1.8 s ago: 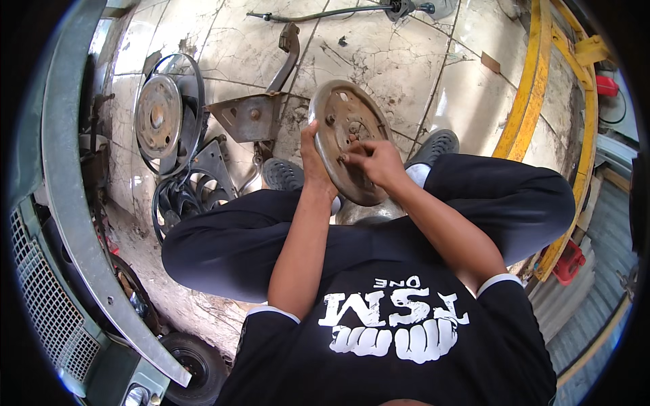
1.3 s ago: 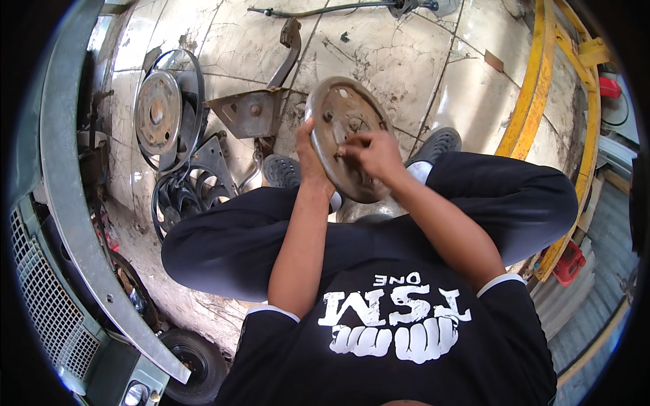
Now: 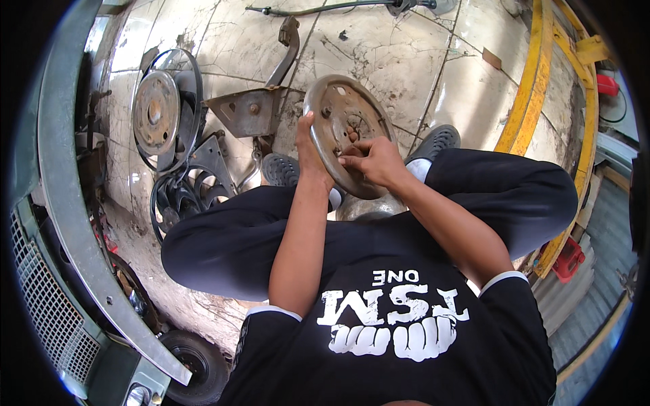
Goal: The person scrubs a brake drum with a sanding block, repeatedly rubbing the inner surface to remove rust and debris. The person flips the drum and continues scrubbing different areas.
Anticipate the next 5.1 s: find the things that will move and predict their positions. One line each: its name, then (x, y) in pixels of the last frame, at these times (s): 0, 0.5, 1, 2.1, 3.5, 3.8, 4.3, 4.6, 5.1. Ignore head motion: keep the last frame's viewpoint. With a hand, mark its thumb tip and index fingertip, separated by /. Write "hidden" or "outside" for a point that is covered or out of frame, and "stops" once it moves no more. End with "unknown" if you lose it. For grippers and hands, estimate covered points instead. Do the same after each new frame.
rusty round brake drum plate: (351, 134) (353, 134) (353, 132) (350, 137) (353, 115) (350, 92) (338, 95) (330, 100) (303, 127)
reddish-brown sandpaper piece: (350, 153) (352, 153) (352, 148) (348, 162) (374, 109) (378, 104) (388, 100) (381, 102) (348, 126)
left hand: (312, 114)/(339, 110) (312, 109)/(340, 110) (312, 109)/(337, 106) (298, 116)/(329, 111) (339, 105)/(354, 105) (369, 124)/(346, 103) (365, 118)/(335, 102) (331, 104)/(337, 105) (287, 107)/(294, 106)
right hand: (342, 160)/(349, 151) (341, 159)/(345, 151) (341, 157)/(344, 149) (339, 172)/(344, 161) (368, 105)/(369, 103) (374, 96)/(377, 97) (384, 92)/(387, 90) (377, 92)/(383, 87) (335, 124)/(339, 117)

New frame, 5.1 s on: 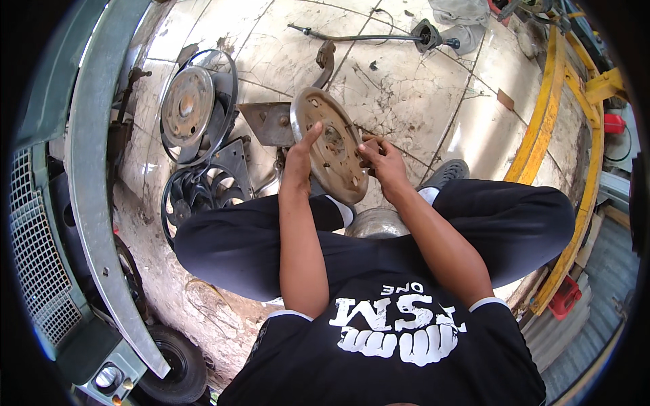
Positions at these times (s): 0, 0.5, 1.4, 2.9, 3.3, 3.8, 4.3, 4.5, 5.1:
rusty round brake drum plate: (330, 143) (341, 139) (343, 150) (347, 156) (351, 156) (353, 153) (353, 153) (352, 150) (355, 156)
reddish-brown sandpaper piece: (370, 149) (350, 156) (332, 156) (338, 161) (358, 148) (350, 163) (354, 177) (347, 172) (354, 177)
left hand: (319, 122)/(324, 123) (305, 125)/(335, 125) (299, 140)/(325, 135) (304, 143)/(330, 137) (303, 141)/(327, 129) (299, 142)/(323, 131) (300, 138)/(332, 131) stops
right hand: (358, 145)/(362, 140) (339, 160)/(342, 152) (324, 164)/(334, 150) (328, 168)/(342, 164) (343, 153)/(349, 148) (345, 168)/(348, 156) (345, 185)/(351, 172) (338, 179)/(346, 168) (349, 184)/(353, 167)

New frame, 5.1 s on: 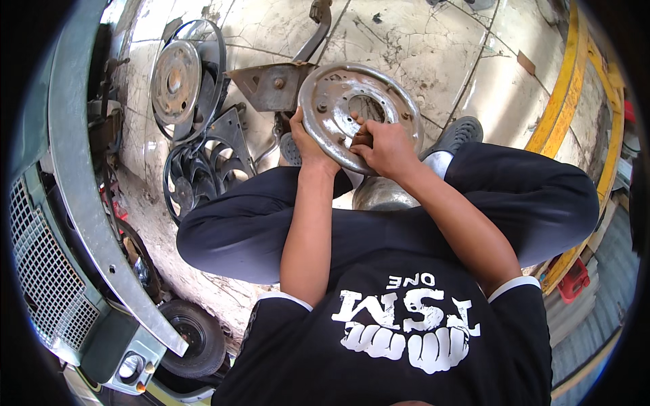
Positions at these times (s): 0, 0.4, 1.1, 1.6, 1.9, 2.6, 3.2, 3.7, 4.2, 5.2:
rusty round brake drum plate: (361, 117) (360, 113) (360, 113) (361, 111) (363, 114) (363, 115) (364, 116) (367, 117) (366, 119) (358, 102)
reddish-brown sandpaper piece: (361, 140) (360, 137) (370, 140) (371, 141) (368, 139) (372, 141) (371, 141) (368, 135) (378, 141) (408, 89)
left hand: (298, 102)/(336, 88) (300, 101)/(337, 88) (305, 103)/(342, 91) (306, 98)/(346, 89) (304, 102)/(345, 93) (308, 104)/(347, 94) (310, 106)/(351, 99) (313, 106)/(351, 97) (314, 106)/(351, 95) (346, 84)/(355, 93)
right hand: (355, 148)/(359, 128) (354, 144)/(363, 133) (364, 152)/(372, 140) (359, 152)/(369, 143) (356, 148)/(367, 139) (364, 150)/(374, 140) (360, 151)/(371, 144) (358, 146)/(370, 141) (366, 151)/(379, 147) (404, 73)/(400, 80)

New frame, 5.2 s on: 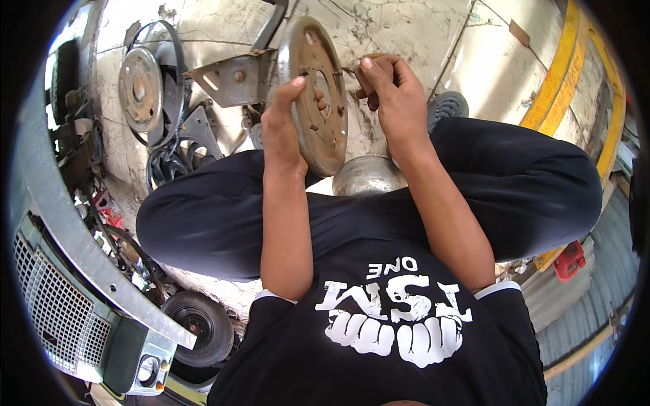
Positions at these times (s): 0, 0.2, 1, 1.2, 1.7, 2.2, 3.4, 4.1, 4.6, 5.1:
rusty round brake drum plate: (315, 96) (323, 89) (332, 104) (333, 97) (316, 91) (291, 100) (365, 80) (266, 166) stops
reddish-brown sandpaper piece: (372, 75) (363, 62) (441, 131) (503, 147) (447, 89) (371, 100) (399, 103) (396, 16) outside outside
left hand: (296, 81)/(312, 84) (321, 58)/(328, 67) (346, 70)/(347, 64) (345, 64)/(342, 58) (317, 63)/(302, 59) (249, 93)/(261, 82) (328, 90)/(310, 95) (376, 54)/outside outside outside
right hand: (364, 58)/(363, 65) (350, 50)/(354, 52) (474, 113)/(454, 90) (536, 142)/(523, 124) (466, 66)/(456, 63) (355, 95)/(359, 87) (406, 82)/(400, 77) outside outside outside

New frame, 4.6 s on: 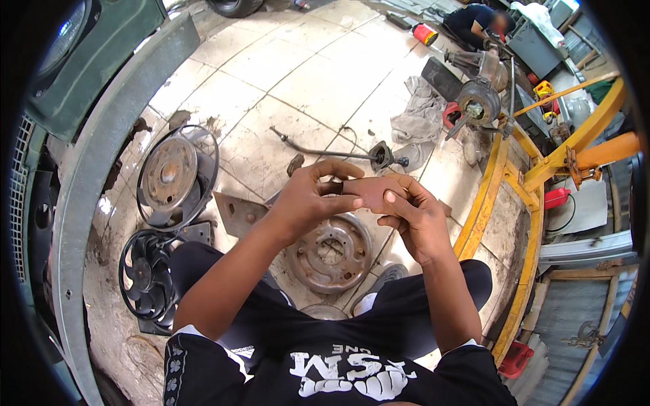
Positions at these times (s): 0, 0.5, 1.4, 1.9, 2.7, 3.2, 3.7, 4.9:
reddish-brown sandpaper piece: (372, 193) (361, 187) (352, 197) (363, 200) (364, 214) (359, 220) (360, 224) (357, 208)
left hand: (363, 204)/(357, 175) (352, 188)/(344, 172) (337, 184)/(333, 175) (346, 199)/(340, 172) (352, 225)/(353, 193) (363, 237)/(356, 197) (367, 243)/(366, 219) (341, 213)/(346, 203)
right hand: (389, 193)/(383, 182) (379, 184)/(374, 178) (375, 195)/(366, 189) (381, 201)/(382, 189) (367, 214)/(372, 192) (361, 222)/(370, 211) (373, 209)/(373, 207) (375, 219)/(372, 207)

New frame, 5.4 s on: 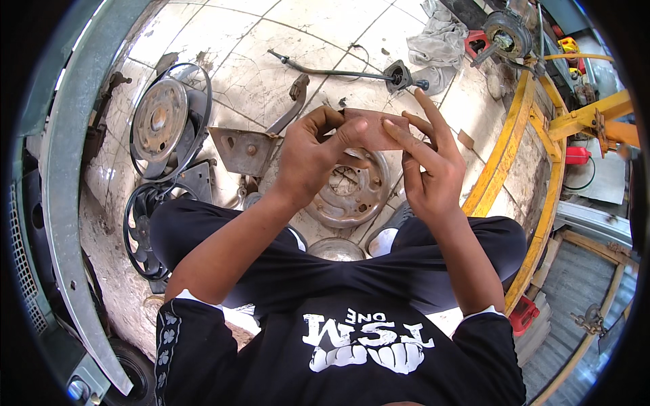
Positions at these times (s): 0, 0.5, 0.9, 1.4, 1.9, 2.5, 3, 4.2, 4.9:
rusty round brake drum plate: (345, 184) (345, 184) (345, 184) (345, 184) (345, 184) (371, 190) (437, 250) (341, 209) (337, 192)
reddish-brown sandpaper piece: (373, 130) (364, 137) (382, 146) (377, 151) (504, 109) (520, 118) (474, 156) (323, 179) (313, 187)
left hand: (365, 129)/(358, 125) (364, 148)/(357, 143) (369, 142)/(353, 139) (371, 163)/(356, 147) (299, 174)/(278, 168) (305, 171)/(291, 174) (308, 184)/(290, 181) (304, 151)/(311, 146) (293, 163)/(311, 162)
right hand: (410, 152)/(390, 124) (391, 166)/(385, 135) (386, 161)/(387, 132) (391, 150)/(374, 142) (526, 102)/(516, 86) (556, 111)/(527, 86) (512, 140)/(465, 115) (311, 184)/(308, 178) (301, 195)/(304, 187)

